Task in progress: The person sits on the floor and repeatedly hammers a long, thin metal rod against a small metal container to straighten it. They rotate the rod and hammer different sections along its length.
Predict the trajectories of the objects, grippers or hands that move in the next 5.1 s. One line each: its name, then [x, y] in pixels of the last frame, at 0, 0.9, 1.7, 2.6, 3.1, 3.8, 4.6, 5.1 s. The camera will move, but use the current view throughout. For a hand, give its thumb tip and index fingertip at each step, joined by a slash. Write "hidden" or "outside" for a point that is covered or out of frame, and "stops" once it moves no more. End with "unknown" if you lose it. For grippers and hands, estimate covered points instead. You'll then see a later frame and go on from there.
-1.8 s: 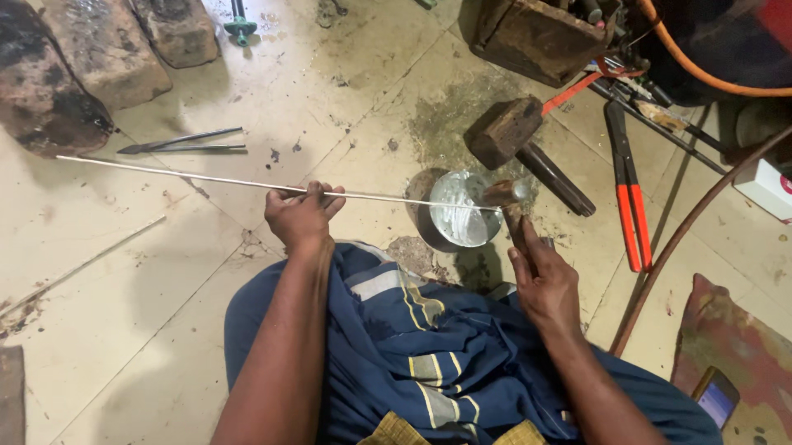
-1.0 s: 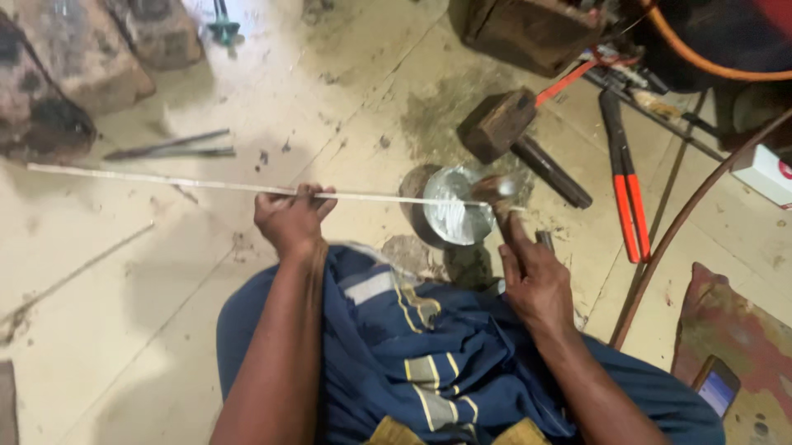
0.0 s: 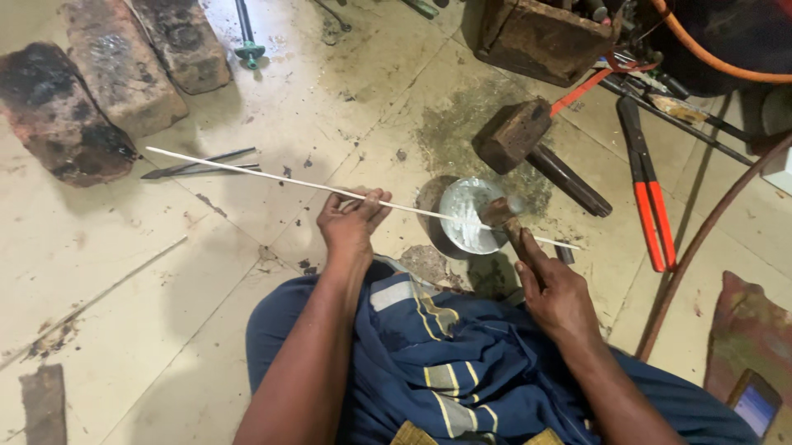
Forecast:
long thin metal rod: [365, 198] [429, 203] [454, 212] [460, 211] [457, 210] [445, 206] [449, 205] [468, 213]
small wooden-handled hammer: [522, 250] [523, 244] [540, 245] [509, 249] [507, 249] [557, 239] [525, 256] [518, 262]
left hand: [373, 195]/[362, 191] [414, 195]/[410, 191] [383, 190]/[362, 189] [398, 194]/[380, 189] [395, 194]/[375, 191] [383, 193]/[362, 192] [383, 192]/[362, 191] [401, 194]/[388, 195]
right hand: [519, 267]/[527, 231] [520, 265]/[532, 229] [530, 260]/[547, 224] [506, 265]/[511, 229] [501, 260]/[505, 225] [537, 251]/[555, 218] [520, 268]/[531, 236] [513, 279]/[527, 247]

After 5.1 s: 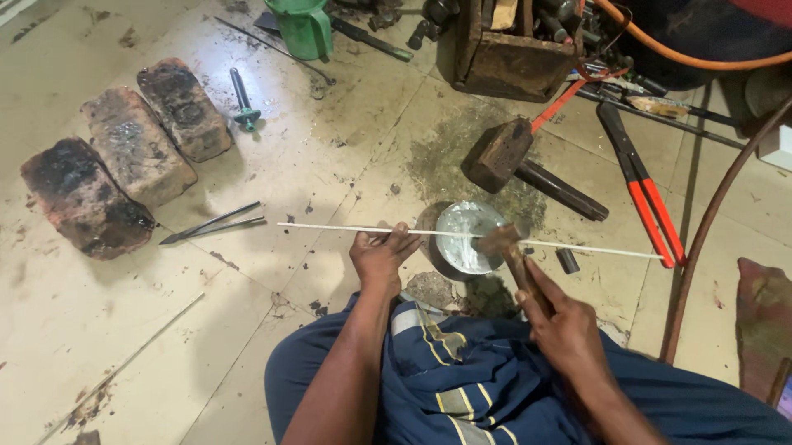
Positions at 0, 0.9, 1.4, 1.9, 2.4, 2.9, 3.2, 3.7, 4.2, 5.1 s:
long thin metal rod: [468, 235] [485, 253] [481, 249] [477, 245] [471, 245] [487, 253] [497, 259] [488, 250] [484, 247] [457, 240]
small wooden-handled hammer: [522, 277] [508, 265] [499, 259] [513, 271] [504, 266] [528, 260] [509, 256] [502, 263] [509, 267] [516, 312]
left hand: [401, 225]/[389, 228] [421, 223]/[410, 223] [421, 223]/[411, 223] [424, 220]/[410, 220] [410, 216]/[398, 221] [419, 221]/[405, 220] [428, 223]/[414, 221] [432, 226]/[418, 223] [433, 222]/[420, 221] [409, 221]/[398, 218]
right hand: [520, 295]/[529, 261] [506, 291]/[510, 254] [498, 282]/[499, 246] [517, 292]/[523, 258] [517, 297]/[513, 259] [533, 282]/[540, 249] [510, 284]/[515, 247] [505, 290]/[507, 254] [515, 288]/[522, 254] [515, 333]/[519, 302]

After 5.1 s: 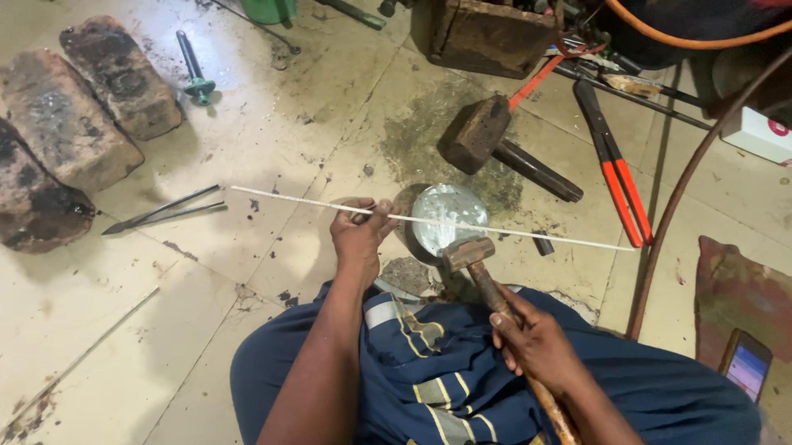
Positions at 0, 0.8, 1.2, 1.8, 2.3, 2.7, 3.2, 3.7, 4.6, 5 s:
long thin metal rod: [433, 222] [363, 219] [379, 301] [323, 368] [337, 375] [307, 349] [252, 229] [250, 236] [241, 239] [236, 233]
small wooden-handled hammer: [493, 297] [487, 300] [503, 325] [503, 325] [503, 325] [503, 325] [503, 318] [524, 267] [494, 244] [521, 265]
left hand: [383, 204]/[371, 201] [351, 215]/[345, 213] [292, 299]/[277, 293] [240, 358]/[237, 354] [229, 370]/[224, 347] [284, 348]/[262, 328] [267, 223]/[244, 223] [279, 228]/[264, 228] [286, 226]/[267, 231] [287, 225]/[272, 224]
right hand: [492, 316]/[494, 284] [479, 309]/[484, 278] [597, 290]/[586, 267] [640, 372]/[617, 364] [637, 390]/[620, 377] [599, 379]/[586, 364] [504, 308]/[506, 277] [513, 279]/[523, 237] [491, 256]/[494, 219] [512, 269]/[521, 235]

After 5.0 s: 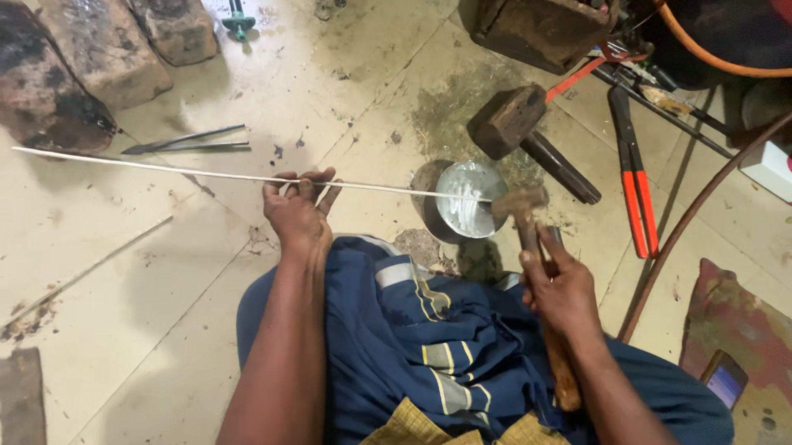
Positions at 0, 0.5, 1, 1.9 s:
long thin metal rod: [254, 177] [268, 179] [342, 176] [289, 141]
small wooden-handled hammer: [533, 253] [512, 280] [517, 260] [518, 253]
left hand: [306, 178]/[291, 174] [306, 181]/[296, 174] [337, 173]/[324, 162] [314, 137]/[304, 128]
right hand: [521, 257]/[535, 227] [510, 268]/[510, 245] stops

